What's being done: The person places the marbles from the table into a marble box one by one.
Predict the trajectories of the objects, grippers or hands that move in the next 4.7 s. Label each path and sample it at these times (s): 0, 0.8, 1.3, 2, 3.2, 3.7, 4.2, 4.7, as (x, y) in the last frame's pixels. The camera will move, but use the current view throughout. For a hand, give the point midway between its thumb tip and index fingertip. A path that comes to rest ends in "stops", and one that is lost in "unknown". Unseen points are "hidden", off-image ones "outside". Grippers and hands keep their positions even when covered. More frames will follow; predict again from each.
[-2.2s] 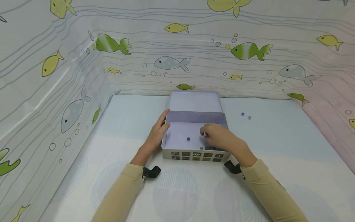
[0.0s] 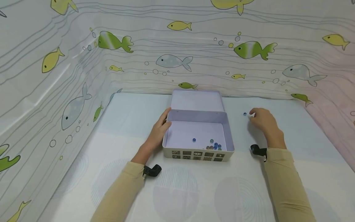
clear gray-green glass marble: hidden (252, 117) (250, 118) (242, 116) (220, 120) (213, 126) (209, 133) (209, 134)
right hand: (249, 116) (250, 119) (247, 122) (238, 117) (216, 123) (208, 129) (204, 136) (206, 137)

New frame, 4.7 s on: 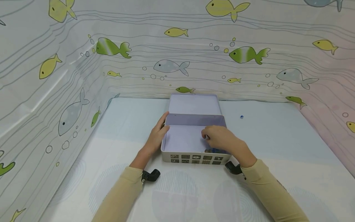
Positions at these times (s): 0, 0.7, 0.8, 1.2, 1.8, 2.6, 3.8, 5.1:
clear gray-green glass marble: (206, 137) hidden hidden hidden (221, 143) stops
right hand: (203, 140) (204, 132) (205, 130) (211, 123) (224, 115) (237, 116) (241, 120) (239, 121)

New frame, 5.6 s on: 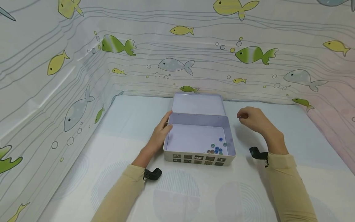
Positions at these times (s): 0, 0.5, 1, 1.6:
blue glass marble: (241, 117) (231, 118) (216, 128) (208, 135)
right hand: (237, 119) (227, 120) (212, 130) (203, 140)

